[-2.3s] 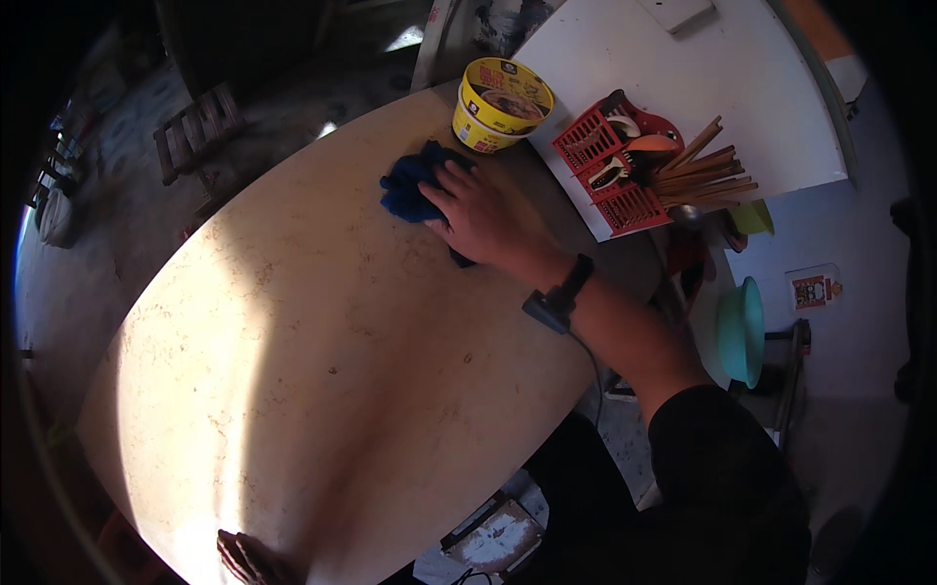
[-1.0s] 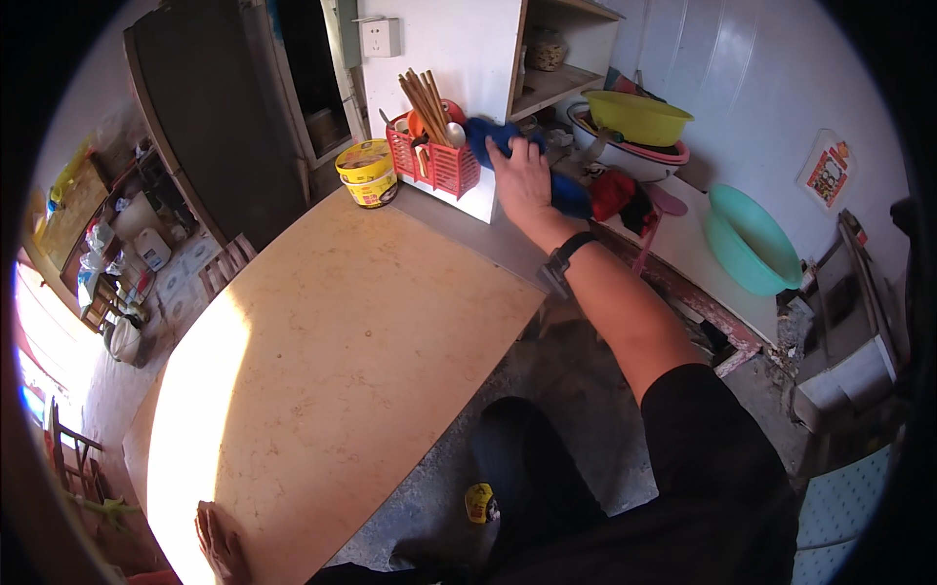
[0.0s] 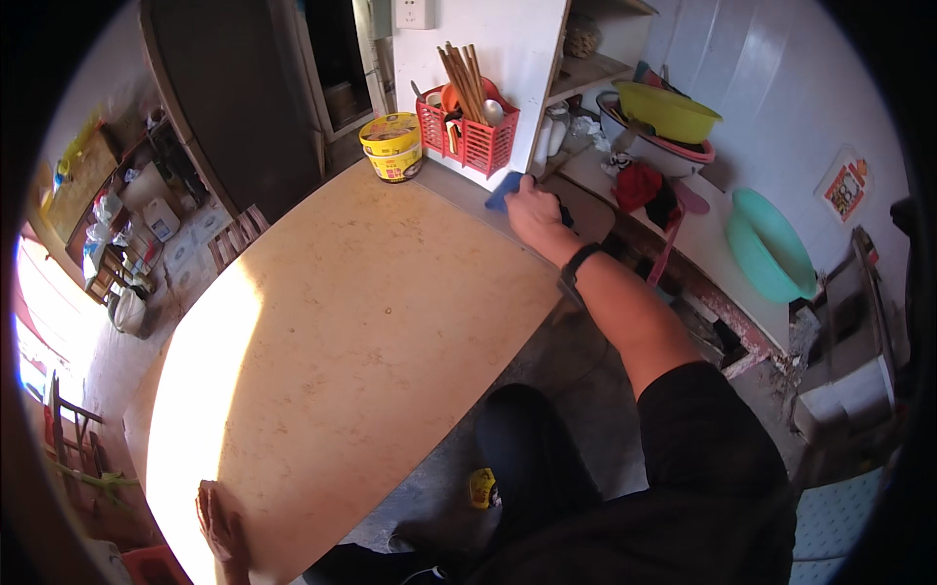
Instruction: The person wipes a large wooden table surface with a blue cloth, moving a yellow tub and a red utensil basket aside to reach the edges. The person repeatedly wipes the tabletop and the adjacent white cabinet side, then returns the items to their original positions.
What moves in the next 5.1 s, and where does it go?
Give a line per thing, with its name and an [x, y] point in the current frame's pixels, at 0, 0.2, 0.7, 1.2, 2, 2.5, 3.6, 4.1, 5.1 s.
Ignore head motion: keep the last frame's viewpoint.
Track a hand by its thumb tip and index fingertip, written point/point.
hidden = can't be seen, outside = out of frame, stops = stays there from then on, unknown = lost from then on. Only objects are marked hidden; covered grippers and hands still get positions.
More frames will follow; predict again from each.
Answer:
blue cloth: [507, 195] [521, 171] [559, 57] [552, 83] [523, 122] [547, 151] [588, 68] [602, 135] [541, 191]
right hand: [519, 206]/[517, 199] [533, 174]/[530, 169] [549, 28]/[542, 5] [551, 62]/[544, 56] [508, 91]/[507, 95] [541, 115]/[542, 119] [584, 12]/outside [602, 114]/[597, 85] [554, 186]/[555, 184]

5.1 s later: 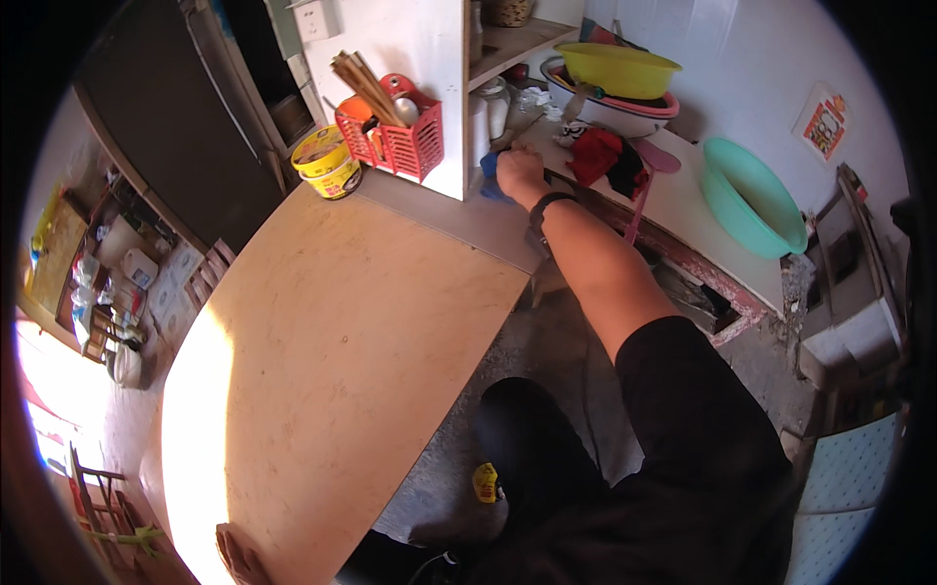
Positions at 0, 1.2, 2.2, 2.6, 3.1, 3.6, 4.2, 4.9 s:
blue cloth: [493, 175] [509, 181] [523, 224] [523, 193] [506, 229] [462, 235] [530, 241] [537, 280]
right hand: [507, 169]/[507, 166] [509, 164]/[511, 161] [509, 197]/[520, 192] [498, 164]/[502, 158] [479, 213]/[479, 198] [433, 210]/[446, 211] [505, 205]/[522, 205] [517, 244]/[533, 244]

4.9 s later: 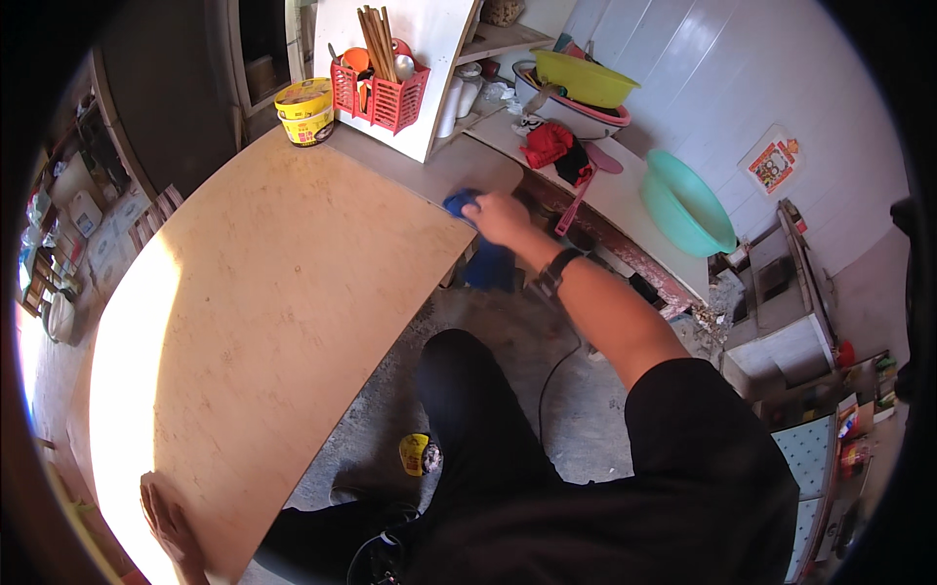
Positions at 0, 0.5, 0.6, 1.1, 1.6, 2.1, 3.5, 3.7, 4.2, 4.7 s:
blue cloth: [480, 246] [456, 289] [470, 266] [478, 254] [396, 197] [313, 168] [370, 254] [263, 398] [255, 401] [255, 401]
left hand: [170, 507]/[149, 486] [169, 506]/[149, 485] [169, 507]/[150, 486] [170, 509]/[150, 487] [172, 513]/[151, 493] [177, 515]/[153, 492] [173, 501]/[150, 482] [175, 499]/[151, 480] [175, 496]/[151, 478] [156, 494]/[141, 473]
right hand: [466, 210]/[480, 214] [439, 262]/[442, 248] [448, 239]/[455, 233] [446, 224]/[452, 216] [359, 174]/[376, 171] [308, 169]/[323, 167] [364, 267]/[373, 254] [264, 408]/[267, 393] [245, 346]/[244, 304] [546, 397]/[546, 388]

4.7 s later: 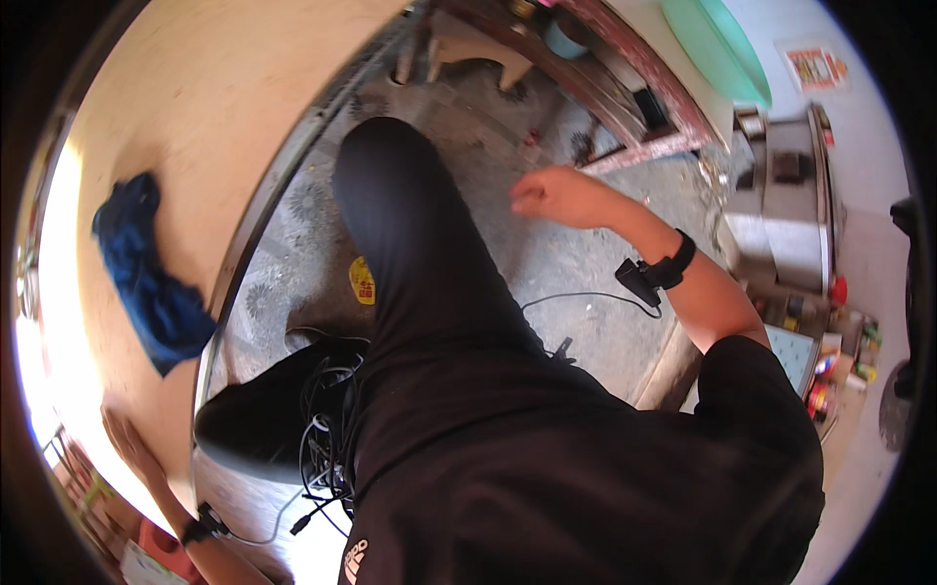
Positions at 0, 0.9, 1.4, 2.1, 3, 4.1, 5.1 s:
blue cloth: [145, 275] [145, 275] [153, 266] [166, 489] [177, 501] [125, 456] [109, 385]
left hand: [123, 418]/[108, 404] [133, 428]/[114, 417] [164, 275]/[129, 243] [163, 490]/[155, 485] [206, 516]/[187, 510] [117, 449]/[108, 445] [108, 368]/[99, 354]
right hand: [514, 213]/[515, 202] [567, 291]/[557, 298] [294, 206]/[275, 192] [306, 28]/[312, 11] [328, 12]/[328, 4] [319, 31]/[319, 20] [309, 41]/[305, 28]

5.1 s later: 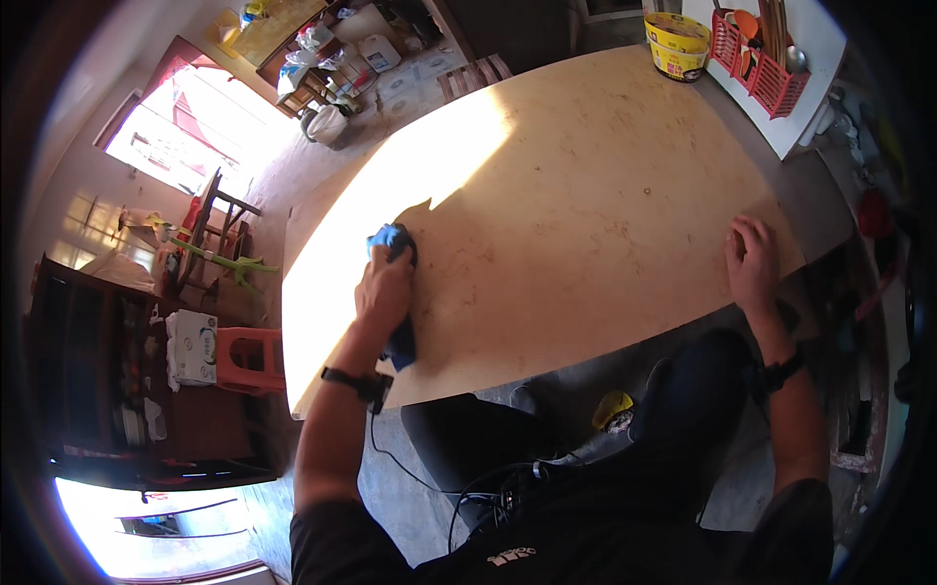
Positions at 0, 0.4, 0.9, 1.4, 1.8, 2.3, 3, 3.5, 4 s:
blue cloth: [397, 278] [394, 285] [387, 268] [393, 216] [567, 86] [449, 131] [461, 137] [570, 244] [559, 250]
left hand: [409, 270]/[409, 252] [402, 277]/[402, 264] [395, 242]/[398, 230] [383, 164]/[386, 166] [585, 98]/[581, 95] [430, 133]/[431, 135] [478, 159]/[470, 143] [536, 314]/[533, 270] [366, 350]/[352, 332]
right hand: [734, 236]/[737, 223] [731, 238]/[735, 226] [731, 239]/[735, 226] [731, 243]/[734, 229] [736, 249]/[737, 232] [740, 244]/[741, 233] [735, 239]/[736, 229] [718, 231]/[722, 208] [535, 248]/[563, 198]

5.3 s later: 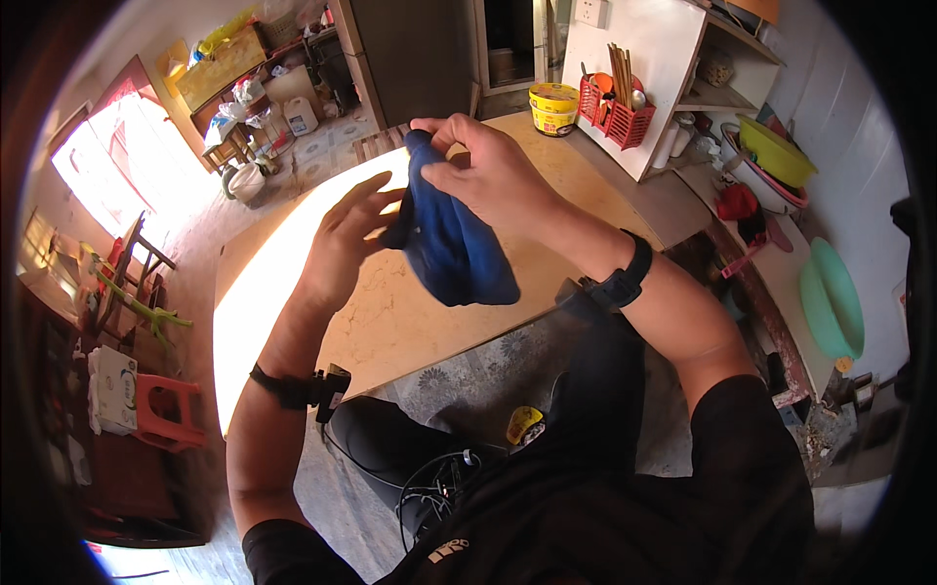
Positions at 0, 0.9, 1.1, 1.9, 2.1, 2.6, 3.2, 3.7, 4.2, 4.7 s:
blue cloth: [451, 237] [419, 173] [410, 216] [460, 205] [465, 199] [431, 166] [440, 201] [408, 139] [459, 286] [446, 252]
left hand: [394, 207]/[390, 181] [347, 129]/[358, 110] [369, 123]/[374, 101] [429, 247]/[420, 238] [410, 229]/[418, 230] [288, 118]/[296, 114] [350, 153]/[336, 152] [326, 122]/[316, 122] [406, 370]/[416, 358] [352, 244]/[349, 233]
right hand: [427, 171]/[433, 155] [454, 134]/[450, 114] [438, 156]/[430, 122] [432, 81]/[424, 92] [463, 76]/[450, 81] [498, 88]/[505, 85] [482, 78]/[489, 90] [505, 50]/[500, 58] [545, 283]/[547, 294] [491, 193]/[496, 187]

